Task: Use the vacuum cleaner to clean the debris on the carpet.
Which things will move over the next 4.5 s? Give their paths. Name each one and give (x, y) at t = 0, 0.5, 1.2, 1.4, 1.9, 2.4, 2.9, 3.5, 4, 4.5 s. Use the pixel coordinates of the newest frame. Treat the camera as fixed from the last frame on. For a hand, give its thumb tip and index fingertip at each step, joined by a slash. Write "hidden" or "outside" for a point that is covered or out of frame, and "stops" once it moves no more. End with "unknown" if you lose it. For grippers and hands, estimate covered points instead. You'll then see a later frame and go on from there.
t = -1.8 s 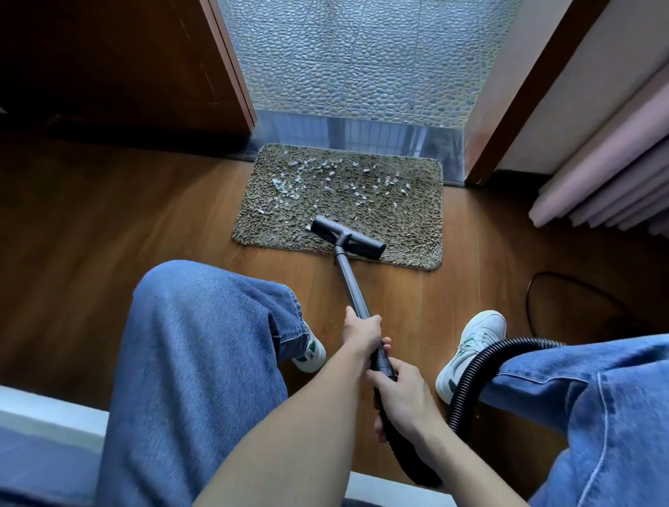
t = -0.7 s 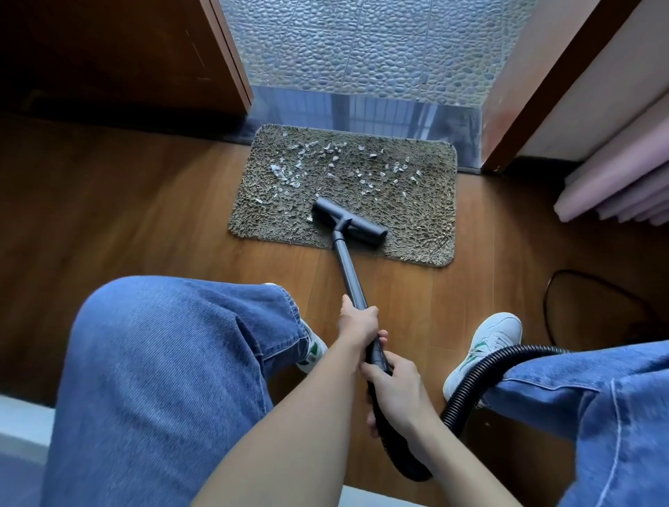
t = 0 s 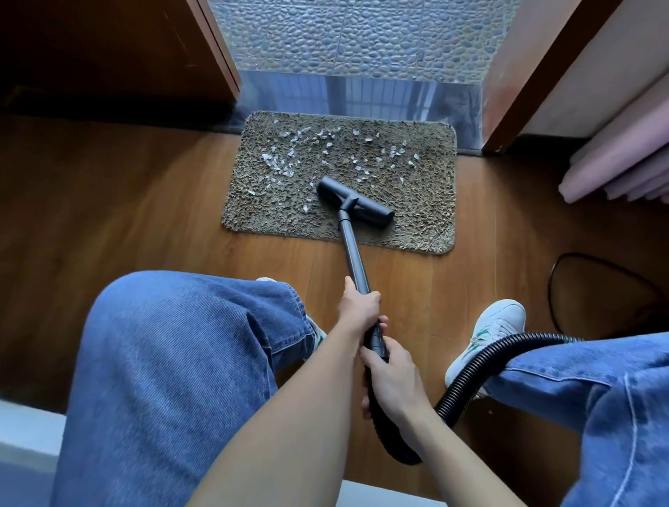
black vacuum wand with floor nozzle and hose: (359, 272) (319, 271) (306, 253) (316, 249) (298, 283) (304, 263) (327, 248) (281, 261) (308, 237) (253, 258)
left hand: (373, 298)/(347, 276) (337, 298)/(317, 278) (323, 278)/(309, 265) (332, 275)/(314, 258) (319, 307)/(302, 291) (323, 288)/(302, 270) (344, 274)/(326, 256) (304, 285)/(280, 269) (325, 264)/(304, 246) (282, 280)/(255, 267)
right hand: (364, 348)/(363, 359) (331, 350)/(332, 361) (310, 321)/(309, 333) (319, 317)/(319, 330) (313, 360)/(317, 369) (317, 334)/(317, 344) (333, 318)/(331, 330) (294, 334)/(292, 345) (310, 306)/(308, 317) (272, 333)/(271, 338)

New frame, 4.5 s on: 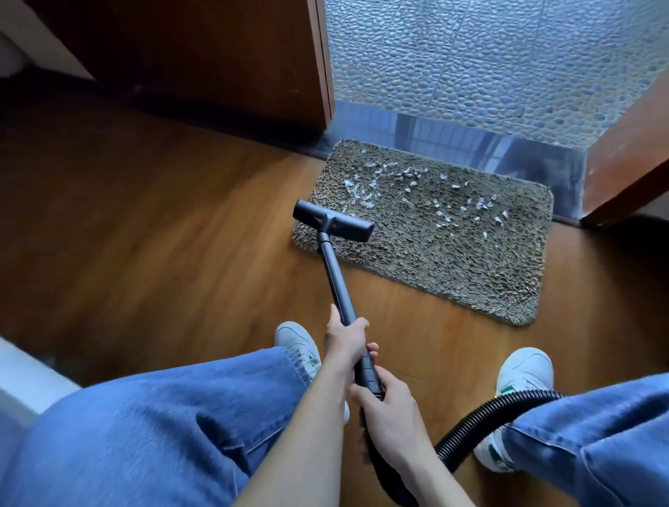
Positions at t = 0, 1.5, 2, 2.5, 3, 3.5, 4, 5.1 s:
black vacuum wand with floor nozzle and hose: (342, 299) (350, 346) (348, 353) (356, 319) (360, 296) (371, 275) (353, 310) (372, 294)
left hand: (363, 327)/(333, 304) (368, 378)/(336, 349) (368, 388)/(345, 360) (374, 351)/(349, 325) (375, 327)/(354, 304) (385, 300)/(361, 278) (370, 341)/(349, 315) (385, 322)/(368, 303)
right hand: (356, 392)/(355, 398) (359, 465)/(365, 468) (364, 465)/(367, 472) (371, 413)/(367, 419) (375, 383)/(375, 394) (379, 350)/(379, 361) (363, 402)/(364, 411) (377, 380)/(377, 390)

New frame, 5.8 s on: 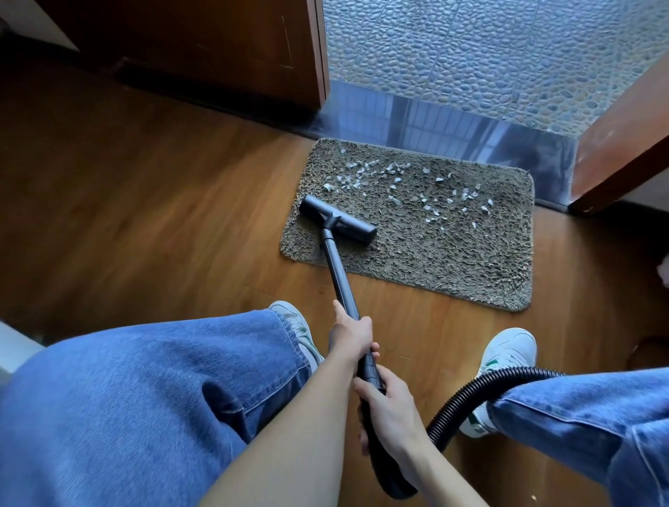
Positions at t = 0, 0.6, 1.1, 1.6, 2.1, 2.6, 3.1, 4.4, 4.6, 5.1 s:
black vacuum wand with floor nozzle and hose: (345, 296) (356, 271) (336, 296) (342, 280) (354, 268) (341, 296) (343, 253) (353, 280) (352, 263) (359, 232)
left hand: (362, 324)/(334, 300) (368, 297)/(351, 279) (353, 323)/(331, 301) (359, 307)/(333, 282) (366, 295)/(351, 277) (357, 323)/(336, 303) (357, 279)/(341, 263) (364, 308)/(348, 288) (363, 291)/(351, 274) (371, 256)/(352, 241)
right hand: (357, 384)/(356, 393) (360, 346)/(360, 356) (350, 380)/(349, 385) (355, 362)/(352, 366) (357, 342)/(359, 350) (347, 382)/(350, 386) (348, 320)/(351, 328) (357, 357)/(356, 366) (358, 331)/(357, 342) (363, 287)/(365, 301)

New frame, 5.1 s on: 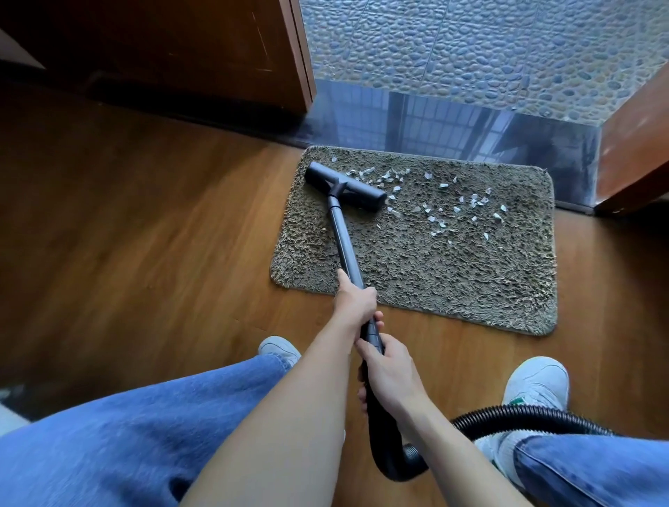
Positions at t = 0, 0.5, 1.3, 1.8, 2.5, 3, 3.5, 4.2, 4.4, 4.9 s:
black vacuum wand with floor nozzle and hose: (351, 268) (341, 318) (333, 271) (346, 278) (401, 313) (445, 289) (441, 335) (409, 251) (409, 230) (417, 212)
left hand: (367, 293)/(345, 273) (359, 349)/(342, 325) (352, 296)/(339, 283) (370, 304)/(341, 279) (421, 351)/(390, 312) (454, 319)/(426, 279) (449, 373)/(418, 321) (420, 284)/(393, 252) (420, 265)/(394, 235) (430, 251)/(402, 222)
right hand: (358, 341)/(361, 357) (349, 413)/(350, 429) (340, 346)/(343, 362) (350, 352)/(352, 371) (392, 420)/(395, 417) (419, 379)/(422, 388) (417, 459)/(416, 472) (397, 332)/(401, 338) (398, 313)/(401, 315) (410, 279)/(411, 282)

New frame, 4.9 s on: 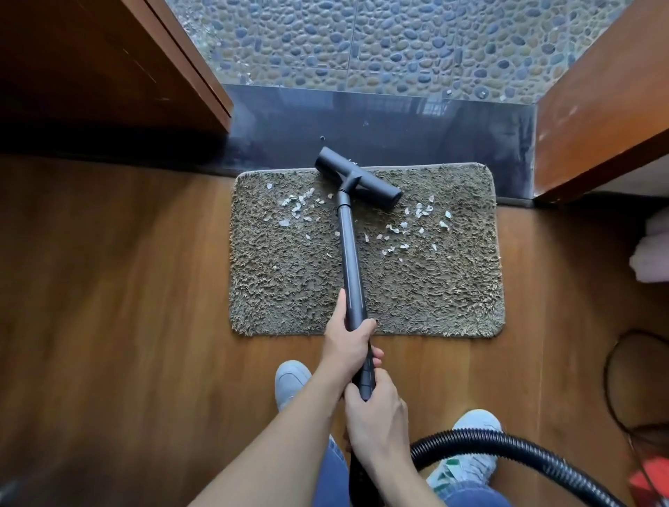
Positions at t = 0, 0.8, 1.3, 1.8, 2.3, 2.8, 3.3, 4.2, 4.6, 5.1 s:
black vacuum wand with floor nozzle and hose: (353, 289) (333, 263) (313, 237) (308, 217) (287, 304) (266, 305) (277, 321) (262, 342) (250, 318) (263, 378)
left hand: (373, 325)/(343, 287) (349, 295)/(326, 260) (331, 267)/(304, 238) (327, 242)/(302, 216) (314, 336)/(281, 303) (290, 329)/(264, 300) (300, 341)/(272, 314) (287, 361)/(257, 331) (276, 335)/(248, 307) (293, 401)/(259, 367)
right hand: (352, 382)/(354, 384) (304, 359)/(314, 365) (301, 326)/(306, 325) (295, 294)/(296, 307) (290, 414)/(289, 420) (262, 394)/(268, 405) (282, 418)/(286, 438) (270, 442)/(274, 463) (256, 404)/(258, 422) (274, 491)/(272, 505)

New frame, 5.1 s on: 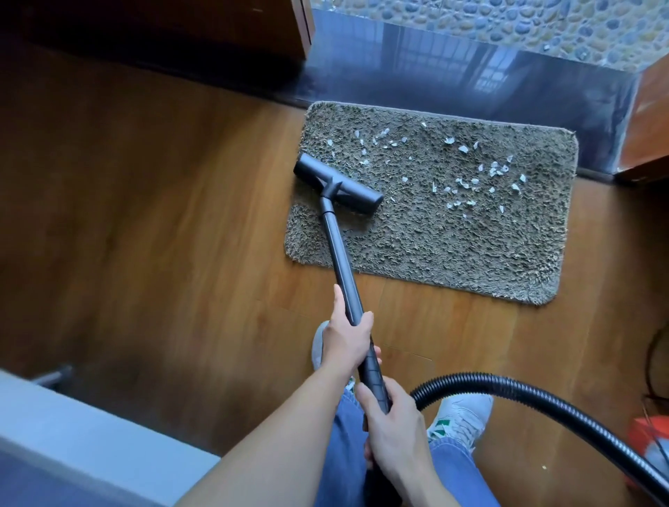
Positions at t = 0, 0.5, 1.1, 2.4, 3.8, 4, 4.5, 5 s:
black vacuum wand with floor nozzle and hose: (348, 290) (364, 322) (362, 318) (345, 325) (360, 300) (354, 327) (354, 302) (351, 301)
left hand: (371, 316)/(336, 285) (385, 350)/(349, 315) (382, 343)/(348, 307) (365, 350)/(331, 315) (381, 323)/(346, 293) (376, 352)/(340, 321) (373, 324)/(340, 297) (370, 326)/(339, 299)
right hand: (360, 384)/(359, 394) (378, 428)/(373, 434) (374, 418)/(374, 434) (356, 426)/(360, 446) (366, 394)/(368, 408) (370, 433)/(372, 446) (367, 395)/(373, 415) (369, 395)/(364, 401)

